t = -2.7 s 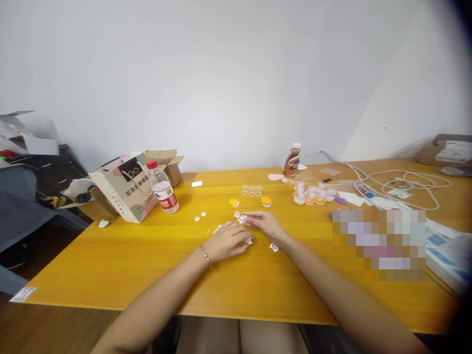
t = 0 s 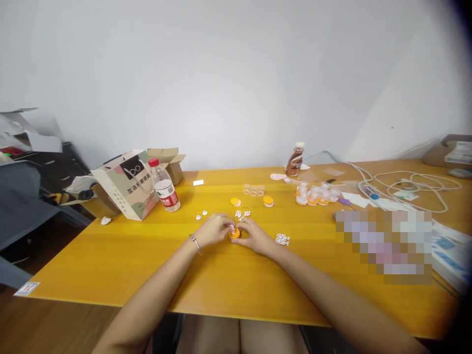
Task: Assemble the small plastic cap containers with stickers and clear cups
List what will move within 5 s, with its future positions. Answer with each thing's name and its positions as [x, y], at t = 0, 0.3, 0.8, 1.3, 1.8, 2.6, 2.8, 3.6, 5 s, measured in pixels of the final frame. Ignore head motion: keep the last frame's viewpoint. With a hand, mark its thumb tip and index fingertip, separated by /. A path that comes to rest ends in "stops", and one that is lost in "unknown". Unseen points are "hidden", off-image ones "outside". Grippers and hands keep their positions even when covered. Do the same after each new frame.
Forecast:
orange cap with white base: [235, 235] [235, 235] [236, 235] [237, 228] [241, 229] [243, 220] [242, 220] [242, 222] [242, 227]
small clear cup: [247, 189] [247, 189] [247, 189] [247, 189] [247, 189] [247, 189] [249, 189] [236, 219] [234, 224]
white lattice plastic piece: [234, 230] [234, 230] [235, 230] [234, 222] [235, 224] [240, 215] [239, 216] [237, 220] [236, 225]
left hand: [232, 227]/[236, 230] [234, 228]/[237, 230] [236, 230]/[239, 233] [234, 223]/[240, 220] [237, 225]/[240, 222] [245, 190]/[248, 182] [249, 190]/[251, 185] [235, 217]/[232, 210] [235, 225]/[233, 225]
right hand: [234, 241]/[234, 234] [233, 240]/[234, 234] [234, 240]/[236, 236] [235, 232]/[233, 224] [237, 232]/[241, 226] [240, 225]/[240, 216] [239, 226]/[239, 216] [237, 227]/[234, 220] [238, 232]/[236, 230]

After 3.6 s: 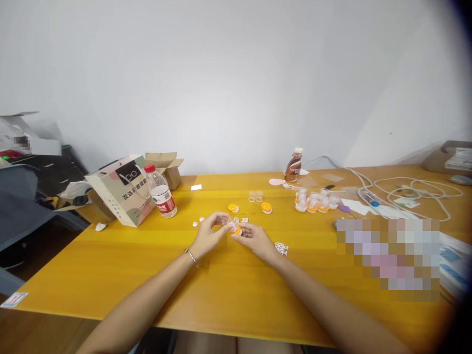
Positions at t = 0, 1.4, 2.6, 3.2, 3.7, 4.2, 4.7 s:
orange cap with white base: [237, 231] [237, 236] [236, 239] [236, 237] [238, 240] [238, 244] [284, 208]
small clear cup: [232, 227] [230, 233] [230, 237] [231, 235] [232, 237] [232, 240] [282, 202]
white lattice plastic piece: [233, 228] [232, 233] [231, 238] [232, 235] [234, 238] [233, 240] [283, 202]
left hand: [230, 225]/[228, 218] [230, 234]/[229, 233] [228, 235]/[232, 229] [229, 234]/[231, 228] [231, 235]/[233, 225] [234, 239]/[234, 237] [205, 210]/[208, 203]
right hand: [233, 236]/[230, 228] [234, 241]/[232, 239] [231, 244]/[232, 244] [234, 243]/[232, 241] [234, 244]/[232, 243] [235, 249]/[233, 246] [275, 206]/[280, 203]

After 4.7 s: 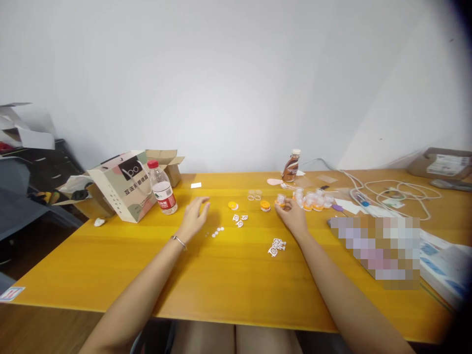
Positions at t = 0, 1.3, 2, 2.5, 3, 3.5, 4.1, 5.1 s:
orange round cap: [233, 206] [233, 206] [234, 204] [240, 237] [243, 245] [242, 245] stops
small white gear with stem: [203, 215] [203, 215] [203, 215] [203, 215] [203, 215] [242, 244] hidden hidden
left hand: [208, 206]/[210, 200] [225, 220]/[227, 220] [233, 206]/[232, 198] [240, 245]/[243, 229] [207, 225]/[209, 228] [207, 236]/[207, 236] [236, 240]/[238, 241] [237, 243]/[238, 243]
right hand: [275, 204]/[279, 201] [287, 203]/[292, 207] [270, 206]/[276, 212] [269, 207]/[274, 213] [264, 209]/[269, 215] [247, 255]/[243, 237] [240, 250]/[240, 242] [240, 249]/[239, 242]

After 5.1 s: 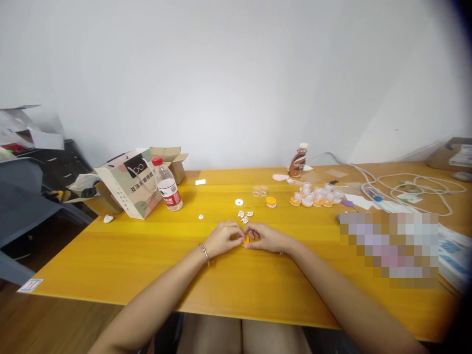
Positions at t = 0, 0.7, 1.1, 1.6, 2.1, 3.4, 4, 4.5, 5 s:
orange round cap: [246, 239] [246, 239] [247, 237] [246, 224] [264, 201] [243, 221] [248, 219] [246, 222] [241, 227]
tiny white gear: [219, 232] [219, 232] [219, 232] [219, 232] [219, 232] hidden [221, 233] [232, 231] [243, 229]
left hand: [244, 240]/[244, 240] [245, 241]/[244, 240] [244, 237]/[244, 237] [243, 227]/[244, 225] [224, 216]/[225, 216] [240, 228]/[243, 226] [221, 233]/[218, 231] [222, 225]/[223, 227] [236, 224]/[239, 221]
right hand: [246, 246]/[245, 239] [246, 246]/[246, 239] [246, 243]/[244, 236] [246, 231]/[242, 223] [264, 204]/[266, 198] [246, 226]/[241, 215] [249, 222]/[248, 215] [248, 223]/[246, 216] [243, 229]/[240, 222]

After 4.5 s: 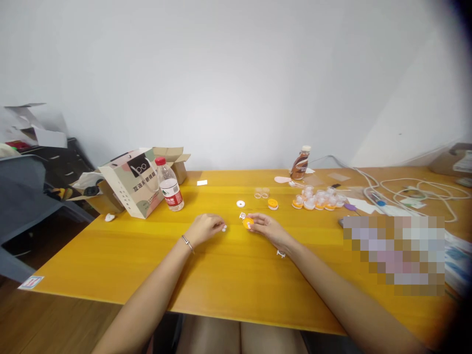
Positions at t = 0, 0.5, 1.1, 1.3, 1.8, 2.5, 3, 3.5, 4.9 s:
orange round cap: [248, 223] [243, 228] [242, 229] [241, 229] [263, 206] [285, 198] [285, 198] [269, 202] [249, 223]
orange round cap: [273, 203] [273, 203] [273, 203] [273, 203] [274, 202] [275, 201] [264, 205] [256, 211] [253, 211]
white round cap base: [273, 207] [273, 207] [273, 207] [273, 207] [273, 207] [273, 207] [273, 207] [255, 201] [246, 223]
tiny white gear: [233, 232] [244, 231] [243, 232] [243, 232] [262, 207] [286, 199] [286, 199] [269, 202] hidden
left hand: [224, 226]/[224, 228] [238, 225]/[241, 222] [239, 226]/[240, 226] [240, 225]/[237, 219] [235, 223]/[238, 219] [272, 206]/[274, 198] [268, 209]/[264, 202] [256, 206]/[256, 206] [241, 227]/[254, 218]
right hand: [249, 225]/[248, 217] [244, 231]/[242, 224] [243, 231]/[241, 220] [243, 230]/[242, 221] [262, 209]/[265, 202] [282, 200]/[290, 195] [282, 200]/[290, 195] [267, 206]/[272, 199] [249, 228]/[249, 218]

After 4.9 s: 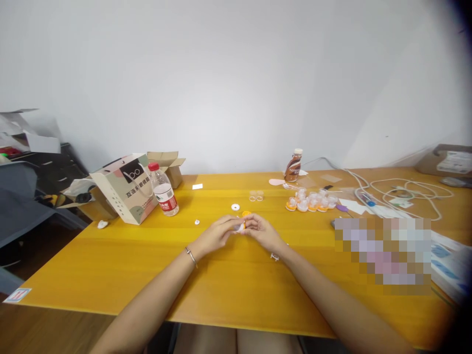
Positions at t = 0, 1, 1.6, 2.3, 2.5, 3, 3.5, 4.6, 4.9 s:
white round cap base: [240, 227] [235, 248] stops
white lattice plastic frame: hidden [279, 243] [277, 243] [246, 225] [242, 227] stops
left hand: [235, 231]/[246, 222] [234, 256]/[243, 250] [233, 230]/[242, 218] [240, 225]/[238, 219] [240, 223]/[242, 216] [239, 220]/[240, 218] [237, 220]/[240, 217] [238, 222]/[239, 219] [239, 221]/[238, 221]
right hand: [242, 231]/[243, 222] [264, 206]/[267, 208] [282, 245]/[281, 236] [245, 227]/[250, 224] [241, 227]/[244, 226] stops

